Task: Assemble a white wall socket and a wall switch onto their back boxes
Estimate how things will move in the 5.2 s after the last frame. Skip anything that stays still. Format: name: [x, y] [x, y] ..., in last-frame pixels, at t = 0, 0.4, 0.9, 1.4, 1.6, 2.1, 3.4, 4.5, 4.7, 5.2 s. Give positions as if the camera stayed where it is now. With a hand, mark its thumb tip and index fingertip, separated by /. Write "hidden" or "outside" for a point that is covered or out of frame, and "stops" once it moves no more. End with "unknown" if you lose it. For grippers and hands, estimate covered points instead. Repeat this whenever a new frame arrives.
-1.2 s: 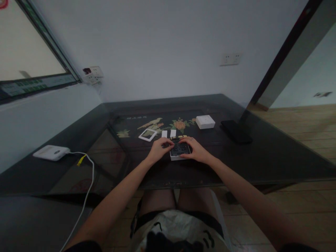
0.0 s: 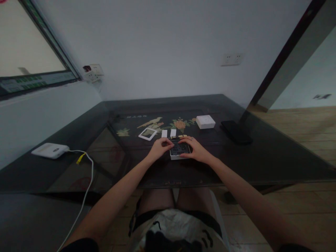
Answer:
yellow and black screwdriver: [179, 136] [179, 136] [179, 136] [179, 136] [179, 136] [179, 136] [179, 136] [152, 129] [152, 129] [155, 130]
left hand: [174, 145]/[172, 146] [173, 145]/[172, 145] [174, 146]/[172, 146] [174, 147]/[173, 143] [174, 147]/[173, 144] [174, 146]/[173, 144] [181, 138]/[181, 134] [151, 124]/[145, 118] [151, 124]/[146, 118] [155, 125]/[148, 118]

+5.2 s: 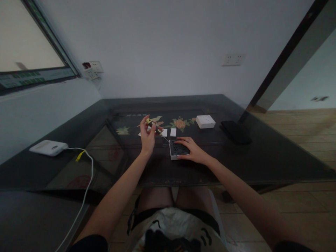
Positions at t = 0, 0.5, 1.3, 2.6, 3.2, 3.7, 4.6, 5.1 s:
yellow and black screwdriver: [156, 129] [160, 128] [172, 126] stops
left hand: [155, 124]/[149, 117] [162, 127]/[155, 115] [175, 126]/[174, 111] [174, 127]/[173, 118] [174, 126]/[176, 114] [174, 122]/[175, 115] [174, 121]/[175, 117] [174, 121]/[175, 119]

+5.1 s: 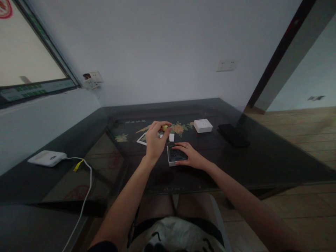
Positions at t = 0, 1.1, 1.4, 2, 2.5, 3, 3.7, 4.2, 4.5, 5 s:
left hand: [170, 128]/[170, 126] [170, 125]/[176, 120] [172, 126]/[174, 123] [167, 125]/[173, 118] [172, 128]/[177, 123] [169, 126]/[174, 121] [169, 127]/[171, 120] [171, 128]/[172, 124] [171, 129]/[174, 121] [174, 132]/[176, 125]

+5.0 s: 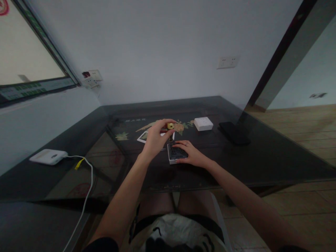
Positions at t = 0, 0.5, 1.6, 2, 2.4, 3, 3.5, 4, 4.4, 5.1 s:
yellow and black screwdriver: [171, 133] [169, 132] [154, 135] [156, 138] [157, 137] [154, 140] stops
white switch rocker cover: [173, 136] [173, 136] [173, 136] [173, 136] [171, 135] [172, 135] [186, 141] [184, 144] [181, 150] [181, 149]
left hand: [174, 130]/[176, 123] [169, 129]/[173, 120] [155, 137]/[154, 134] [157, 141]/[157, 137] [159, 139]/[161, 136] [176, 145]/[178, 143] stops
right hand: [176, 163]/[172, 147] [176, 163]/[173, 147] [176, 163]/[173, 147] [176, 148]/[173, 138] [172, 141]/[169, 133] [173, 137]/[171, 133] [190, 144]/[186, 138] [189, 149]/[183, 142] [185, 155]/[179, 148] [185, 155]/[179, 149]

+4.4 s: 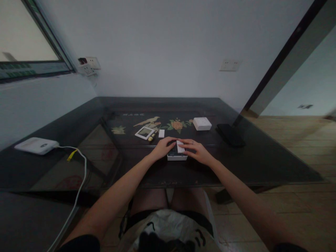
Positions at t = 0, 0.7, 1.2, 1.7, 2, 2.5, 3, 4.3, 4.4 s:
white switch rocker cover: [181, 147] [180, 146] [183, 139] [183, 140] [180, 142] [181, 147] [185, 142] [181, 147] [181, 147]
right hand: [183, 152]/[178, 145] [183, 152]/[178, 146] [184, 148]/[183, 137] [186, 144]/[186, 138] [185, 149]/[184, 140] [183, 155]/[180, 146] [186, 148]/[184, 139] [182, 152]/[178, 146] [182, 152]/[178, 146]

